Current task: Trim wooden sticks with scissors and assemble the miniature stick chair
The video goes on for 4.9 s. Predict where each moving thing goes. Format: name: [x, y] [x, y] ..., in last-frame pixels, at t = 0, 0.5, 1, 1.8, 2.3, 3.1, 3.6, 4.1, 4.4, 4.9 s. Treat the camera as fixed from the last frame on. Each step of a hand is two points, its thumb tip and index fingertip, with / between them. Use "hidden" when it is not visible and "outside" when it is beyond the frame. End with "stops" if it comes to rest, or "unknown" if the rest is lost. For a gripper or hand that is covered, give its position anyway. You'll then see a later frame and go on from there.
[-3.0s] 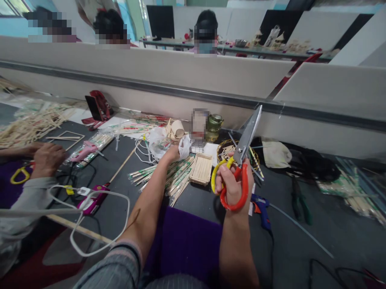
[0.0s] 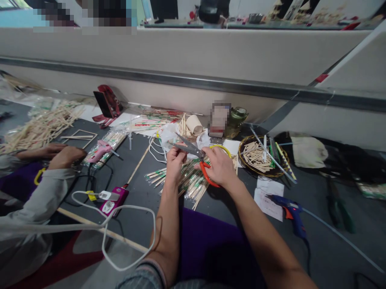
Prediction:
right hand: [195, 163]/[201, 150] [196, 163]/[201, 151] [196, 162]/[201, 153] [197, 160]/[200, 153] [197, 159]/[200, 152] [197, 160]/[199, 154] [200, 155]/[202, 147] [197, 159]/[199, 150] stops

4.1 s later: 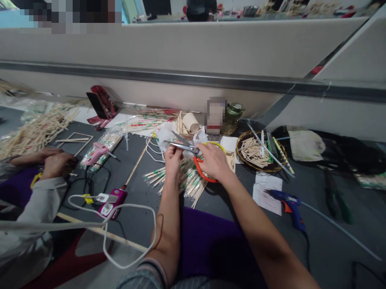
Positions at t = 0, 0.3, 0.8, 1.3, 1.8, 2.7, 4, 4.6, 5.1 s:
scissors with red and yellow handles: [197, 151] [198, 152] [198, 152] [198, 151] [197, 150] [198, 151] [198, 149] [196, 152] [210, 144]
left hand: [185, 145]/[181, 145] [184, 143]/[180, 147] [184, 144]/[180, 148] [184, 143]/[180, 148] [183, 143]/[179, 148] [182, 143]/[179, 149] [179, 141]/[179, 146] stops
right hand: [194, 158]/[196, 148] [193, 159]/[194, 149] [192, 158]/[193, 149] [193, 158]/[193, 149] [193, 158]/[193, 149] [195, 156]/[193, 149] [198, 152]/[196, 147] [196, 156]/[193, 148] [209, 150]/[211, 139]

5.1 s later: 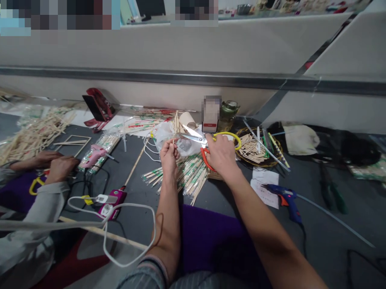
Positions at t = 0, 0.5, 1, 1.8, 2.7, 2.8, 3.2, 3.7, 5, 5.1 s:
scissors with red and yellow handles: [206, 142] [212, 146] [264, 151] [267, 143] stops
miniature stick chair: [213, 173] [213, 173] [213, 173] [213, 173] [228, 164] [230, 164] [242, 169] stops
thin wooden stick: [172, 140] hidden hidden [246, 149] [239, 159] stops
left hand: [175, 139]/[176, 140] [181, 142]/[180, 137] [173, 135]/[175, 141] [218, 154]/[214, 153] [216, 172]/[214, 170] [220, 169]/[217, 167] [237, 163]/[229, 162] [238, 165]/[231, 163] [237, 161]/[230, 162] [237, 161]/[230, 162]
right hand: [205, 148]/[207, 137] [212, 153]/[213, 139] [257, 158]/[261, 145] [249, 151]/[245, 151] [245, 166]/[240, 165] [250, 164]/[244, 162] [250, 162]/[244, 163] [249, 160]/[244, 161] [250, 160]/[249, 163] [251, 160]/[250, 163]

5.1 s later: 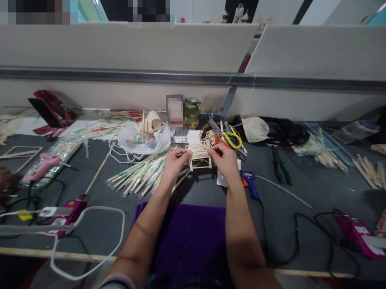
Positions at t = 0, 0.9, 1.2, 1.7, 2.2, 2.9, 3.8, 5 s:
thin wooden stick: [201, 150] [201, 151] [222, 142] [210, 148] [208, 147] hidden [194, 150] [192, 150]
right hand: [209, 150]/[210, 153] [209, 149]/[210, 154] [227, 146]/[226, 148] [217, 149]/[216, 149] [216, 149]/[215, 150] [212, 137]/[210, 139] [197, 149]/[193, 150] [193, 151]/[190, 152]

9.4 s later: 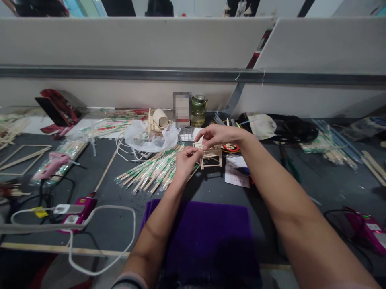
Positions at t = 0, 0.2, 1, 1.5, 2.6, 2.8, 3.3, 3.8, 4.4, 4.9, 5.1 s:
thin wooden stick: [201, 148] [201, 147] [202, 148] [203, 148] [208, 149] [207, 149] [209, 148] stops
right hand: [202, 151]/[196, 145] [203, 151]/[196, 145] [202, 149]/[194, 145] [202, 144]/[201, 145] [216, 149]/[214, 149] [216, 148]/[213, 148] [217, 147]/[213, 148] [217, 147]/[213, 148] [217, 147]/[213, 149] [220, 148]/[221, 147] [219, 147]/[220, 148]

